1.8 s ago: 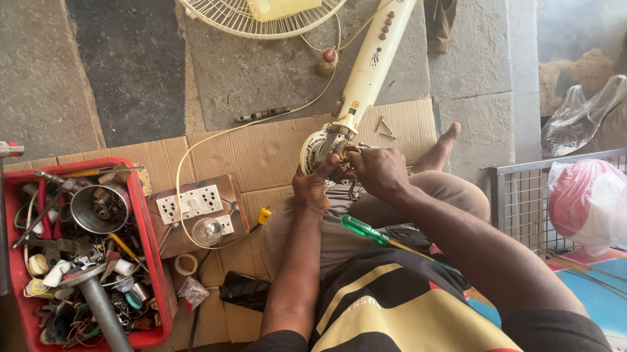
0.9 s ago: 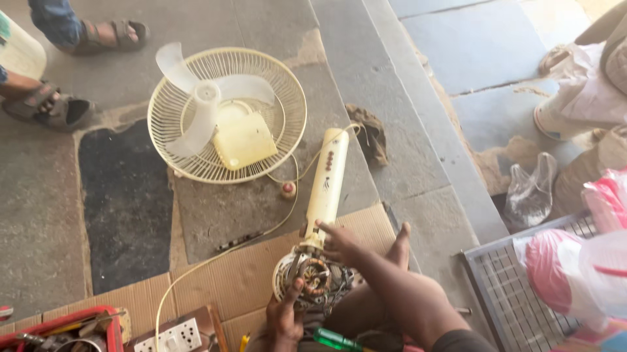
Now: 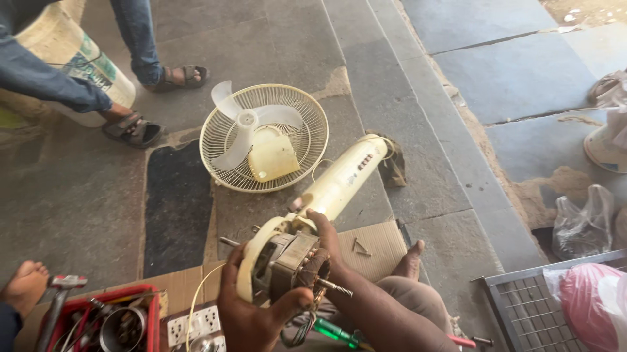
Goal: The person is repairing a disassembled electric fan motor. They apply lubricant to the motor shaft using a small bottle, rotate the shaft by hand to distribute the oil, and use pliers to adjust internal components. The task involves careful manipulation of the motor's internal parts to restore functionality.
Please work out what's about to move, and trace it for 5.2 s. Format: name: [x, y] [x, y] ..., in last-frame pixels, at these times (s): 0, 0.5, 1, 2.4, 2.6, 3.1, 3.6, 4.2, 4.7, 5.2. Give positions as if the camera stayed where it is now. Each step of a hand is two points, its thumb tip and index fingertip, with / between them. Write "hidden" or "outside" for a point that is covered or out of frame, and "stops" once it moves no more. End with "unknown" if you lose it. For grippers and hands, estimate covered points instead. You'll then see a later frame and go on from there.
fan motor with cream stand: [292, 260] [210, 331] [226, 284] [176, 243] [191, 229] [204, 222] stops
small oil bottle with red cap: [296, 205] [296, 205] [296, 205] [312, 172] [297, 134] [262, 147] [256, 145] stops
metal motor end cover: [297, 330] outside outside [192, 319] [195, 318] [205, 328] [206, 326] [205, 323] stops
left hand: [306, 287]/[262, 243] outside/[183, 291] [244, 281]/[214, 261] [209, 234]/[204, 224] [206, 212]/[196, 205] [213, 197]/[193, 193] [210, 193]/[195, 190] [207, 190]/[193, 189] stops
right hand: [312, 213]/[286, 223] [254, 272]/[208, 297] [245, 270]/[215, 298] [312, 158]/[307, 164] [308, 126]/[304, 143] [246, 160]/[248, 151] [231, 167]/[253, 134] [228, 168]/[251, 127] stops

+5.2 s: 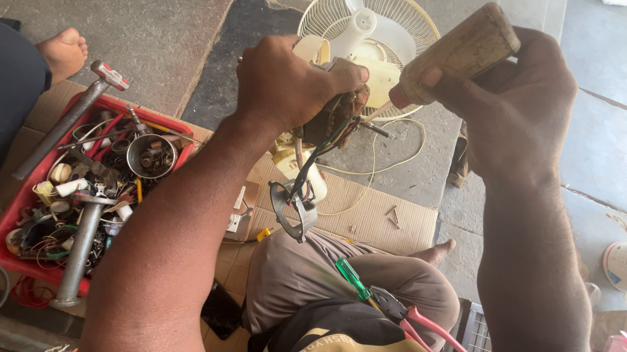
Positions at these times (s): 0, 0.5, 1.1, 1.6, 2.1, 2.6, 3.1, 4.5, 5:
fan motor with cream stand: [326, 106] [325, 104] [324, 103] [323, 102] [324, 102] [328, 103] [331, 104] [281, 72] [290, 72]
small oil bottle with red cap: [458, 56] [468, 59] [485, 65] [421, 94] [468, 92] [482, 72] [460, 61] [396, 180] [401, 176]
metal motor end cover: [292, 209] [293, 207] [292, 206] [291, 205] [292, 205] [295, 205] [297, 206] [337, 162] [341, 162]
left hand: [357, 74]/[331, 61] [356, 73]/[328, 62] [354, 71]/[327, 61] [353, 68]/[329, 59] [355, 68]/[325, 57] [360, 68]/[329, 59] [366, 68]/[334, 60] [263, 29]/[255, 40] [270, 31]/[260, 47]
right hand: [438, 73]/[481, 38] [444, 75]/[495, 38] [470, 82]/[507, 46] [434, 88]/[412, 88] [483, 83]/[460, 78] [483, 78]/[473, 66] [460, 63]/[463, 52] [404, 181]/[386, 170] [401, 182]/[403, 168]

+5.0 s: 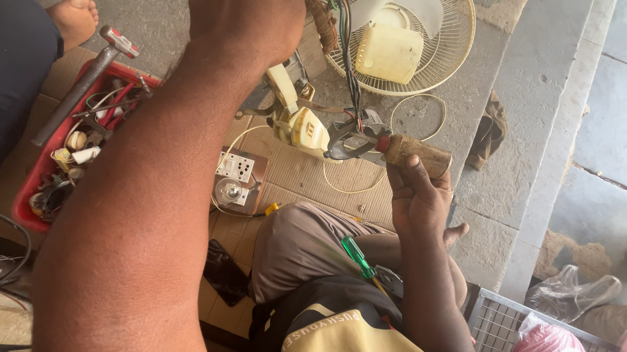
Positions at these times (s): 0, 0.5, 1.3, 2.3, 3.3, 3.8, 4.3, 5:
fan motor with cream stand: [302, 37] [302, 36] [301, 35] [305, 33] [309, 32] [308, 33] [286, 54] [321, 66]
small oil bottle with red cap: [415, 154] [419, 151] [425, 150] [425, 147] [425, 147] [428, 148] [461, 166] [431, 148]
metal motor end cover: [353, 137] [353, 134] [353, 132] [357, 131] [360, 129] [362, 130] [357, 133] [380, 145]
left hand: outside/[271, 9] outside/[264, 9] outside/[263, 6] outside/[266, 1] outside/[267, 2] outside/[266, 1] [288, 4]/[274, 13] [359, 17]/[333, 13]
right hand: [415, 160]/[419, 146] [415, 157]/[430, 147] [418, 156]/[439, 147] [418, 155]/[440, 142] [416, 155]/[438, 144] [421, 157]/[444, 147] [478, 162]/[454, 159] [437, 155]/[411, 165]

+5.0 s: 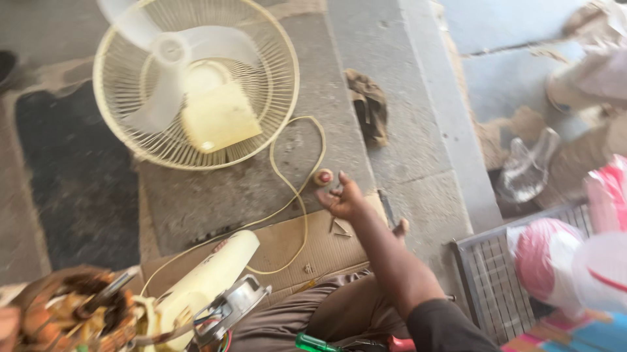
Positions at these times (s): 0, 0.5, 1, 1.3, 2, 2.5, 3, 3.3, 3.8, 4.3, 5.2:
fan motor with cream stand: [88, 313] [114, 274] [136, 244] [140, 238] [160, 244] [164, 255] [165, 285] [163, 287] [159, 284] [160, 290] [171, 301]
metal motor end cover: [233, 307] [274, 244] [294, 246] [302, 264] [207, 184] [187, 215] [200, 241] [214, 253] [247, 227] [248, 224] [253, 259]
left hand: [87, 233]/[70, 226] [86, 230]/[57, 240] [111, 194]/[61, 220] [112, 195]/[68, 217] [153, 212]/[106, 211] [162, 230]/[106, 222] [170, 249]/[117, 247] [162, 252]/[110, 247] [154, 251]/[105, 247] [157, 253]/[106, 250] [179, 270]/[134, 239]
right hand: [336, 169]/[323, 188] [256, 303]/[269, 232] [275, 293]/[322, 210] [304, 314]/[315, 223] [193, 174]/[221, 151] [242, 243]/[194, 134] [244, 294]/[153, 172] [259, 295]/[166, 199] [268, 271]/[225, 172] [278, 278]/[236, 166] [275, 327]/[256, 194]

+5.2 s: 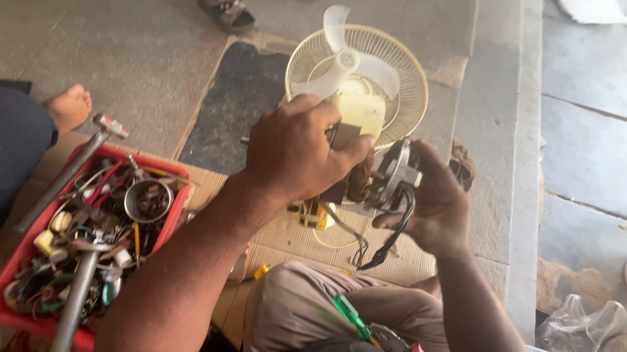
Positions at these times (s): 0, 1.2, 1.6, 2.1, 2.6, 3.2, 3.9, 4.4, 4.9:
fan motor with cream stand: [340, 166] [341, 157] [337, 161] [336, 157] [330, 165] [329, 165] [332, 153] [332, 159] [335, 160]
metal motor end cover: [394, 176] [388, 179] [384, 181] [382, 185] [371, 186] [361, 208] [354, 200] stops
left hand: [370, 145]/[345, 120] [353, 187]/[344, 128] [346, 192]/[341, 133] [373, 156]/[325, 95] [359, 138]/[331, 101] [357, 140]/[332, 108] [362, 232]/[294, 121] [358, 232]/[288, 124] [358, 235]/[301, 126]
right hand: [386, 224]/[416, 140] [383, 224]/[407, 152] [377, 224]/[398, 154] [375, 222]/[404, 158] [358, 230]/[394, 169] [441, 181]/[399, 130] [407, 166]/[360, 138] [410, 182]/[358, 130] [396, 188]/[357, 135]

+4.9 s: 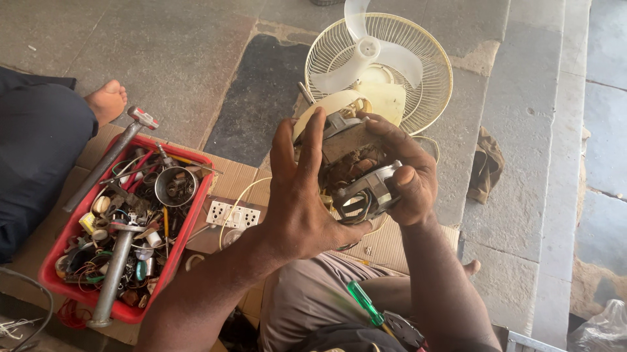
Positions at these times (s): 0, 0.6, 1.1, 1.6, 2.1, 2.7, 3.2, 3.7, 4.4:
fan motor with cream stand: [348, 147] [349, 146] [349, 143] [348, 147] [346, 145] [351, 146] [355, 142] [355, 140] [351, 130]
metal motor end cover: [366, 192] [361, 189] [366, 180] [362, 184] [360, 182] [362, 183] [363, 175] [363, 174] [369, 162]
left hand: [370, 223]/[314, 113] [369, 217]/[338, 120] [361, 216]/[333, 117] [366, 212]/[335, 122] [362, 209]/[335, 122] [366, 215]/[342, 122] [364, 210]/[350, 118] [364, 210]/[349, 116] [406, 162]/[349, 99]
right hand: [407, 175]/[372, 123] [393, 137]/[368, 124] [428, 137]/[367, 113] [408, 131]/[362, 121] [406, 131]/[361, 110] [400, 133]/[364, 114] [406, 146]/[373, 110] [410, 137]/[374, 108] [428, 132]/[380, 114]

